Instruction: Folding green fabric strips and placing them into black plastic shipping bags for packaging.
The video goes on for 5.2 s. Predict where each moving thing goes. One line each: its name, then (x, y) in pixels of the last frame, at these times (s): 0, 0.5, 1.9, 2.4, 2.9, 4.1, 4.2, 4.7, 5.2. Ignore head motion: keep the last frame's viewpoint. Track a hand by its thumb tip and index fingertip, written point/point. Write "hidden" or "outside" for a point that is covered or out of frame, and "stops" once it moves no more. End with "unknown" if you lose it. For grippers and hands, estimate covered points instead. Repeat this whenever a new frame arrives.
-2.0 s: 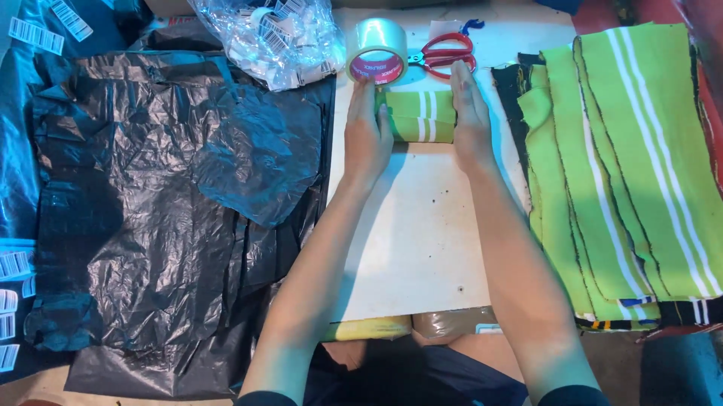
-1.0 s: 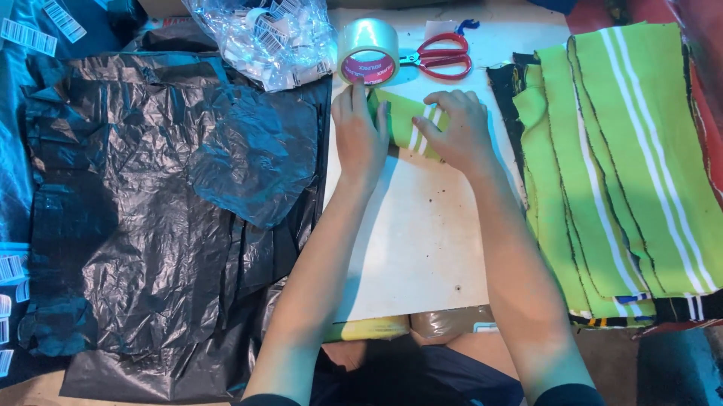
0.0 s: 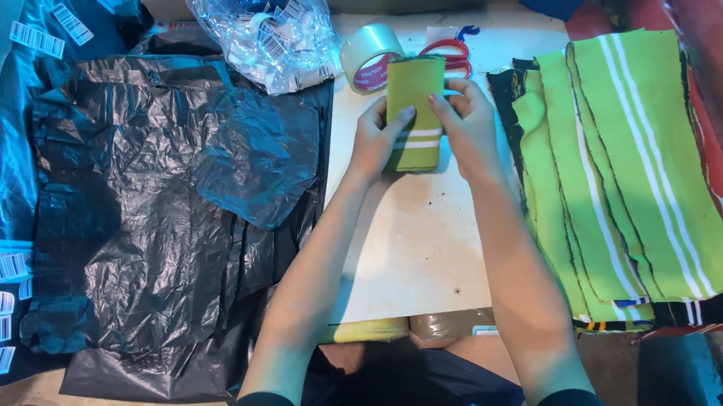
folded green fabric with white stripes: (415, 115) (458, 126) (459, 134) stops
small rounded black plastic scrap: (259, 159) (259, 159) (259, 159) (249, 155) (346, 129) (390, 117) (394, 117) (313, 79) (181, 17)
rectangular black plastic sheet: (138, 212) (138, 212) (138, 212) (138, 212) (138, 212) (151, 213) (176, 175) (388, 103) (401, 94)
left hand: (415, 106)/(414, 103) (392, 100)/(396, 113) (376, 124)/(382, 127) (320, 113)/(308, 94) (406, 169)/(412, 148) (389, 132)/(378, 111) (395, 131)/(380, 109) (342, 90)/(350, 67) (148, 48)/outside
right hand: (432, 94)/(439, 80) (462, 107)/(480, 88) (411, 112)/(415, 89) (388, 128)/(388, 119) (403, 111)/(399, 96) (218, 123)/(223, 114) (245, 101)/(249, 93) (497, 77)/(495, 79) (507, 76)/(502, 75)

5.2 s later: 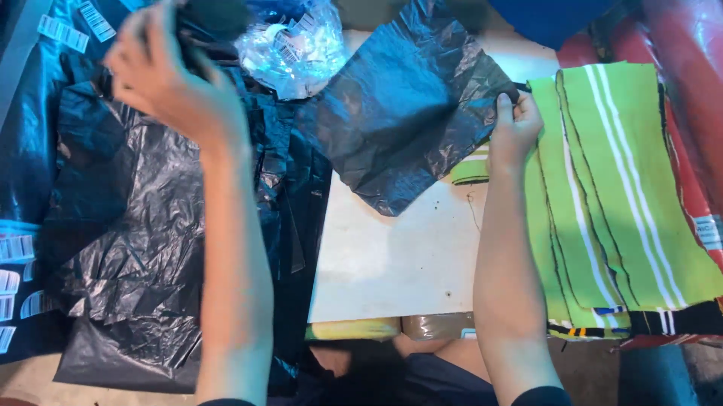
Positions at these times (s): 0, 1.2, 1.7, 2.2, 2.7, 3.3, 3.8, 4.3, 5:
small rounded black plastic scrap: (209, 25) (163, 43) stops
rectangular black plastic sheet: (407, 107) (403, 111) (386, 157) (384, 158) (381, 161) (358, 157) (377, 158) (371, 141) (394, 171)
left hand: (175, 51)/(168, 5) (430, 142)/(422, 108) (396, 131)/(384, 138) (363, 111)/(358, 127) (365, 110)/(366, 119) (370, 115)/(367, 120) (371, 124)/(366, 120) (334, 110)/(342, 110) (378, 143)/(382, 148)
right hand: (504, 97)/(499, 96) (494, 98)/(492, 98) (501, 94)/(487, 101) (485, 101)/(482, 103) (315, 246)/(321, 238) (300, 222)/(292, 214) (336, 224)/(318, 206) (401, 170)/(392, 150) (419, 134)/(432, 131)

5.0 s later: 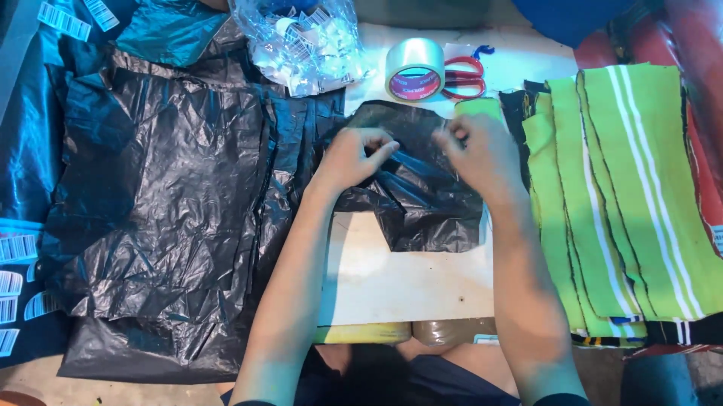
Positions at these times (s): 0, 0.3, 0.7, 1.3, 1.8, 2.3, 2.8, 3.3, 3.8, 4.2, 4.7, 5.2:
folded green fabric with white stripes: (483, 109) (483, 109) (483, 109) (483, 109) (483, 109) (483, 109) (483, 109) (483, 109) (483, 109) (487, 146) (561, 111) (496, 139)
rectangular black plastic sheet: (412, 175) (399, 171) (391, 166) (390, 158) (384, 155) (404, 163) (393, 160) (390, 162) (389, 163) (380, 168) (391, 167) (396, 182)
left hand: (394, 144)/(398, 149) (386, 154)/(385, 132) (353, 105)/(359, 97) (370, 126)/(369, 108) (344, 135)/(333, 112) (326, 117)/(317, 93) (309, 96)/(311, 86) (375, 127)/(363, 103) (372, 128)/(351, 104) (407, 156)/(393, 127) (429, 181)/(425, 140) (424, 194)/(424, 146)
right hand: (436, 135)/(449, 132) (415, 143)/(421, 123) (404, 138)/(407, 114) (404, 137)/(411, 107) (378, 163)/(399, 117) (329, 206)/(339, 207) (319, 239)/(314, 216) (400, 141)/(416, 109) (495, 99)/(492, 93) (478, 123)/(499, 122) (577, 88)/(553, 81) (501, 109)/(480, 100)

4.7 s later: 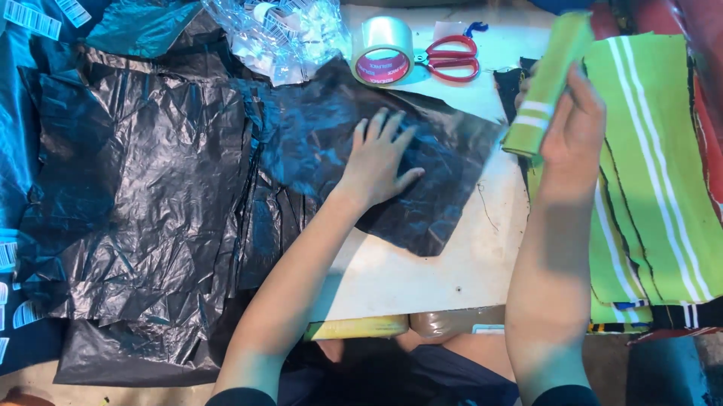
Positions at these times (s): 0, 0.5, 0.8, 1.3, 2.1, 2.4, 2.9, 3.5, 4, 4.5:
folded green fabric with white stripes: (547, 86) (478, 119) (487, 115) (485, 114) (460, 111) (405, 143) (390, 151) (386, 152) (392, 150) (392, 150)
roll of clear tape: (382, 51) (382, 51) (382, 51) (389, 29) (369, 31) stops
rectangular black plastic sheet: (382, 156) (388, 172) (388, 209) (389, 202) (397, 172) (391, 169) (392, 166) (392, 166) (392, 166) (399, 165)
left hand: (422, 170)/(416, 126) (417, 183)/(415, 133) (417, 158)/(419, 144) (377, 18)/(361, 17) (406, 135)/(403, 100) (384, 138)/(385, 104) (346, 115)/(354, 100) (347, 112)/(353, 98) (316, 99)/(299, 123) (323, 129)/(307, 119)
right hand: (574, 63)/(548, 57) (492, 89)/(470, 81) (501, 85)/(478, 76) (500, 86)/(480, 74) (470, 84)/(460, 73) (412, 114)/(408, 108) (390, 130)/(410, 108) (356, 151)/(372, 109) (456, 118)/(477, 123) (456, 128)/(461, 131)

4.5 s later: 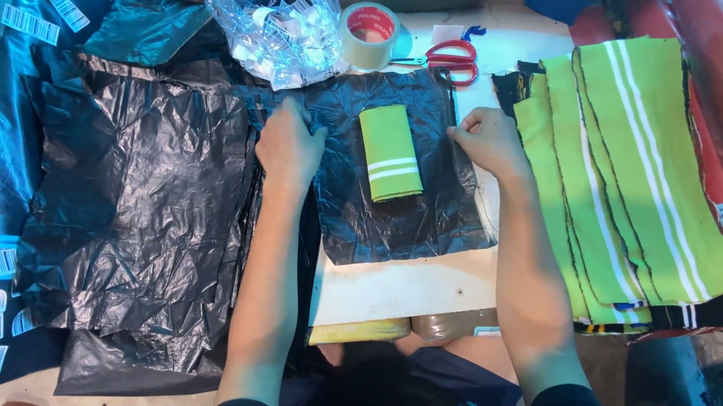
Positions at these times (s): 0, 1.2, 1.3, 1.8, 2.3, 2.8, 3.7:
folded green fabric with white stripes: (391, 153) (407, 149) (408, 148) (407, 149) (407, 149) (390, 153) (374, 154)
left hand: (322, 134)/(306, 124) (378, 161)/(378, 101) (378, 162)/(378, 103) (391, 158)/(393, 114) (340, 123)/(308, 107) (326, 122)/(338, 117) (376, 137)/(374, 109)
right hand: (454, 131)/(459, 134) (460, 135)/(463, 139) (461, 134)/(463, 137) (466, 128)/(469, 130) (457, 112)/(469, 103) (409, 143)/(409, 134) (449, 138)/(464, 138)

